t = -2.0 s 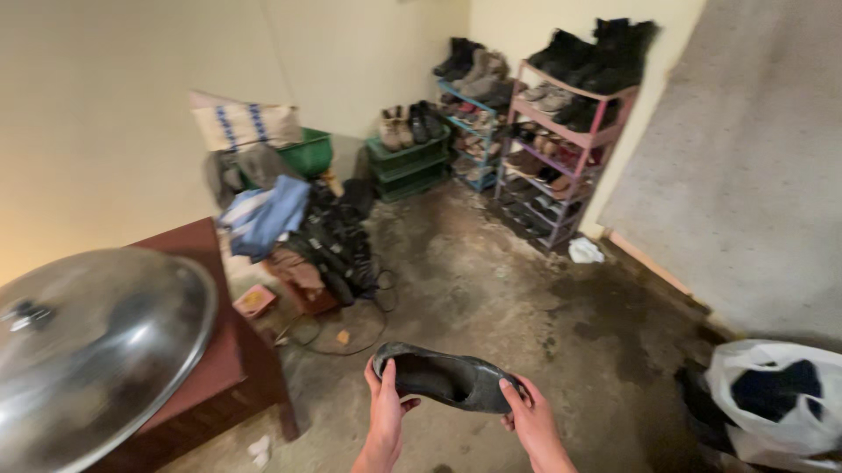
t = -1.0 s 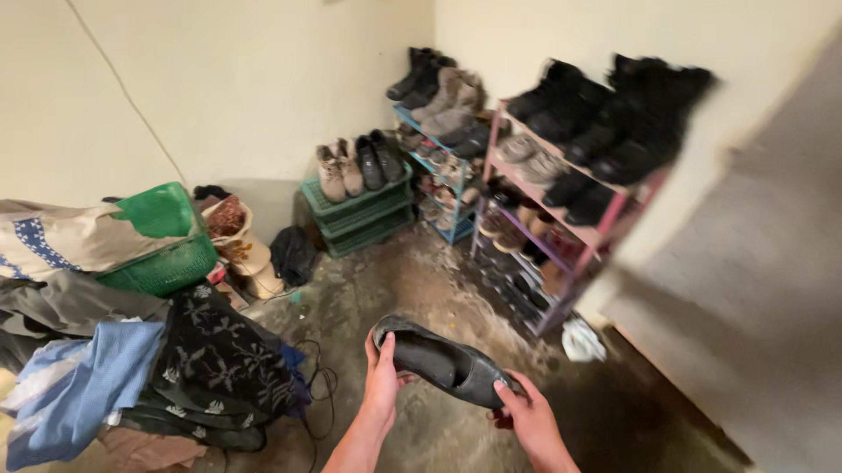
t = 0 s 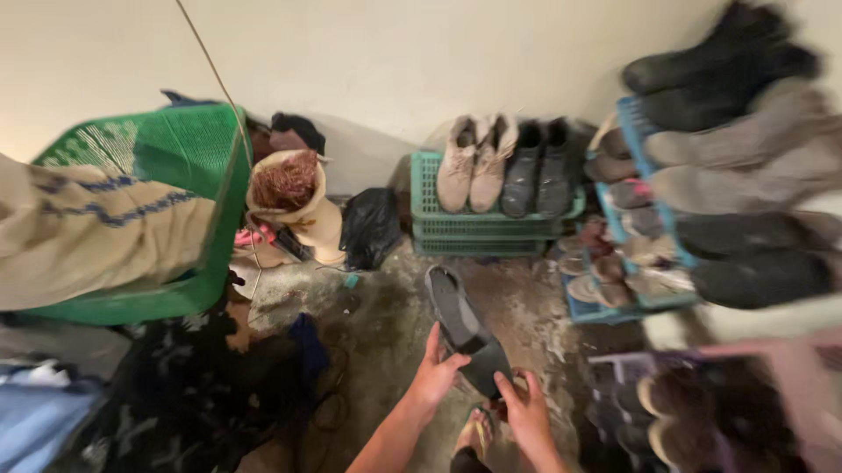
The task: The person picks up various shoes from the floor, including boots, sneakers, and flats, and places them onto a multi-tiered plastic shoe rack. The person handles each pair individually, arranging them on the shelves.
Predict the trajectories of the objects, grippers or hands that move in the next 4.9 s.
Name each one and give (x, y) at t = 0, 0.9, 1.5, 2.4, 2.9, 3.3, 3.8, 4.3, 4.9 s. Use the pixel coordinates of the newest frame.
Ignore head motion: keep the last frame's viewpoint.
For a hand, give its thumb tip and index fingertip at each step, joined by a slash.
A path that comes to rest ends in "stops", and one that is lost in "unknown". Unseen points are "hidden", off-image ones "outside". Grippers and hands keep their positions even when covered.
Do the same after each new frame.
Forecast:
black ballet flat: (466, 330) (461, 259) (446, 246) hidden hidden hidden hidden hidden hidden
left hand: (464, 359)/(437, 327) (461, 282)/(447, 260) (450, 297)/(443, 289) (404, 278)/(395, 265) outside outside outside unknown
right hand: (501, 377)/(507, 373) (469, 290)/(474, 291) (451, 247)/(454, 249) (486, 232)/(475, 237) (396, 287)/(386, 301) outside outside outside outside

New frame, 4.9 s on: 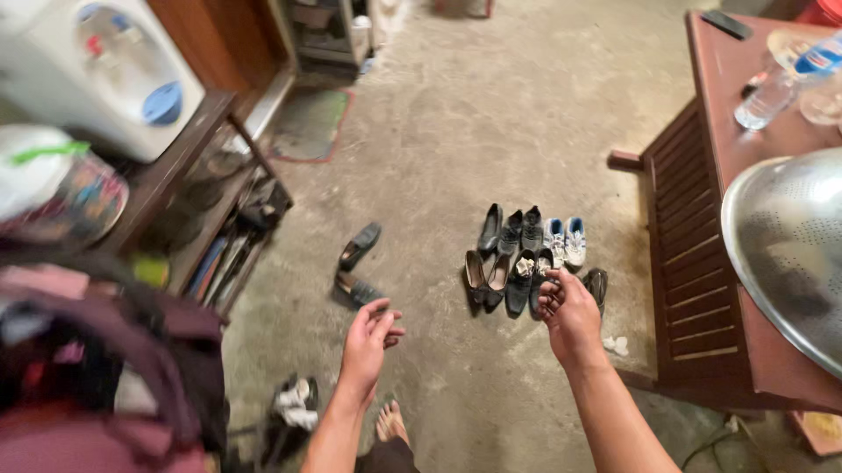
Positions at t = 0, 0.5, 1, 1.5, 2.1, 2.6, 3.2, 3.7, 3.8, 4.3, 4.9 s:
black ballet flat: (489, 227) (489, 227) (489, 227) (491, 219) (498, 191) (505, 157) (616, 276) outside outside outside outside
left hand: (388, 320)/(389, 306) (418, 189)/(420, 187) (459, 217)/(455, 214) (460, 247)/(457, 244) (470, 212)/(466, 212) (472, 112)/(489, 123) (590, 210)/(612, 231) outside outside outside outside
right hand: (566, 273)/(551, 275) (539, 214)/(530, 214) (499, 231)/(498, 236) (484, 237)/(497, 243) (503, 211)/(503, 215) (541, 187)/(538, 188) (646, 352)/(643, 345) outside outside outside outside

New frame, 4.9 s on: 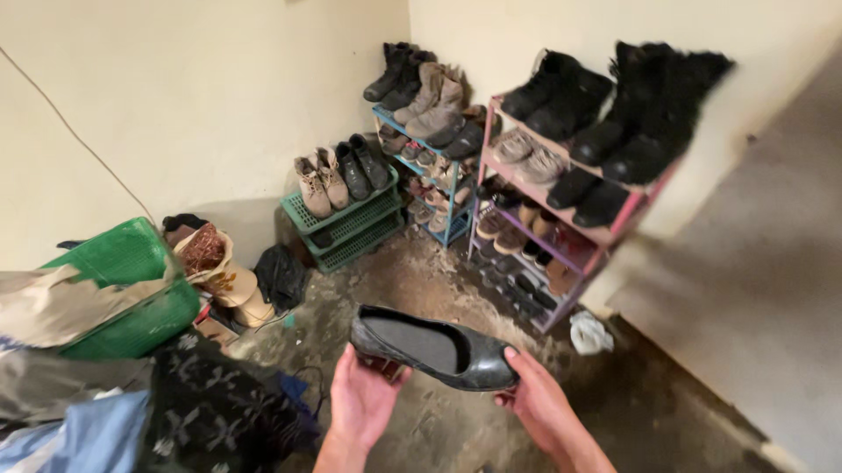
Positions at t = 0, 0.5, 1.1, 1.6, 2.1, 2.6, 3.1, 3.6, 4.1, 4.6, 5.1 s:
black ballet flat: (434, 349) (427, 233) (402, 223) (394, 235) (395, 234) hidden hidden hidden hidden hidden hidden
left hand: (347, 345)/(376, 335) (376, 246)/(388, 237) (380, 236)/(370, 243) (398, 332)/(397, 335) (399, 335)/(399, 340) (387, 319)/(387, 324) (349, 256)/(349, 258) (306, 236)/(302, 235) (289, 370)/(274, 373) outside outside
right hand: (511, 350)/(495, 353) (485, 240)/(472, 244) (438, 239)/(439, 239) (414, 250)/(415, 252) (402, 238)/(405, 239) (400, 242)/(402, 246) (389, 222)/(386, 228) (349, 181)/(337, 192) (279, 249)/(276, 268) outside outside

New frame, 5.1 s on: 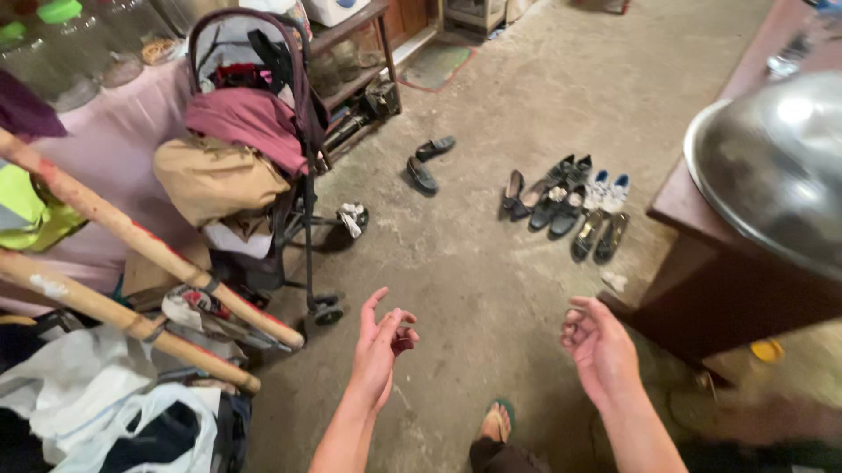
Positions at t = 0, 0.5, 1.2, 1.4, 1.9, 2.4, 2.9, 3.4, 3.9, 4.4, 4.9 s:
black loafer with stuffing: (547, 208) (547, 208) (547, 208) (547, 208) (547, 208) (547, 208) (547, 208) (548, 206) (560, 172) (546, 114) (553, 182)
left hand: (396, 314)/(387, 292) (433, 178)/(422, 168) (436, 64)/(436, 62) (447, 43)/(447, 43) (490, 20)/(491, 22) (528, 64)/(531, 68) (542, 145)/(540, 151) (548, 173)/(544, 178) (559, 138)/(557, 141) (555, 81)/(570, 66) (552, 161)/(562, 157)
right hand: (596, 304)/(577, 304) (535, 181)/(523, 183) (500, 63)/(494, 67) (508, 58)/(502, 62) (512, 42)/(507, 46) (552, 90)/(548, 93) (550, 183)/(553, 188) (547, 193)/(554, 194) (561, 156)/(567, 156) (544, 103)/(551, 101) (545, 163)/(538, 167)

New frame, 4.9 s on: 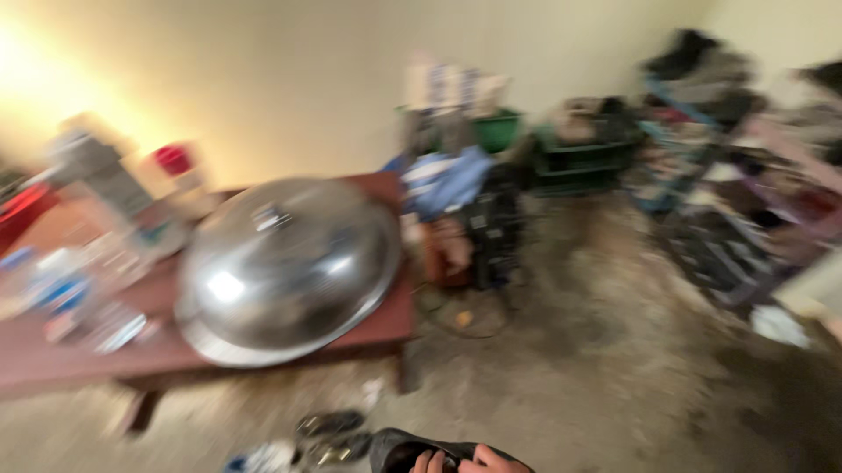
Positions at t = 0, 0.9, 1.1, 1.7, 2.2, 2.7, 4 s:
black loafer with stuffing: (441, 456) (715, 251) (699, 196) (695, 113) (693, 84) (671, 78) (589, 155)
left hand: (461, 456)/(452, 442) (687, 245)/(684, 227) (668, 189)/(633, 153) (660, 105)/(638, 106) (656, 86)/(633, 97) (660, 90)/(633, 99) (588, 163)/(580, 167)
right hand: (466, 467)/(479, 472) (739, 287)/(746, 279) (723, 223)/(729, 211) (720, 122)/(722, 103) (703, 93)/(698, 104) (664, 97)/(681, 98) (601, 154)/(598, 165)

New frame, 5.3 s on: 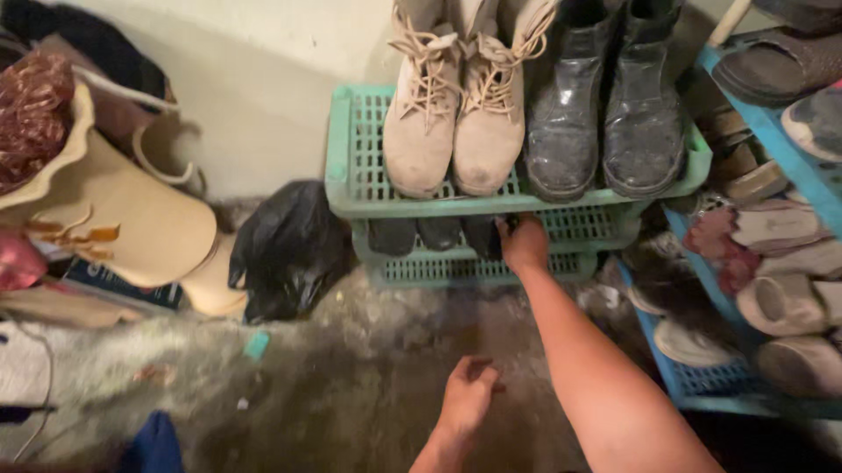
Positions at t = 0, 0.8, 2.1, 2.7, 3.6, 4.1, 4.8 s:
left hand: (493, 373)/(491, 363) outside unknown
right hand: (500, 224)/(511, 219) outside unknown

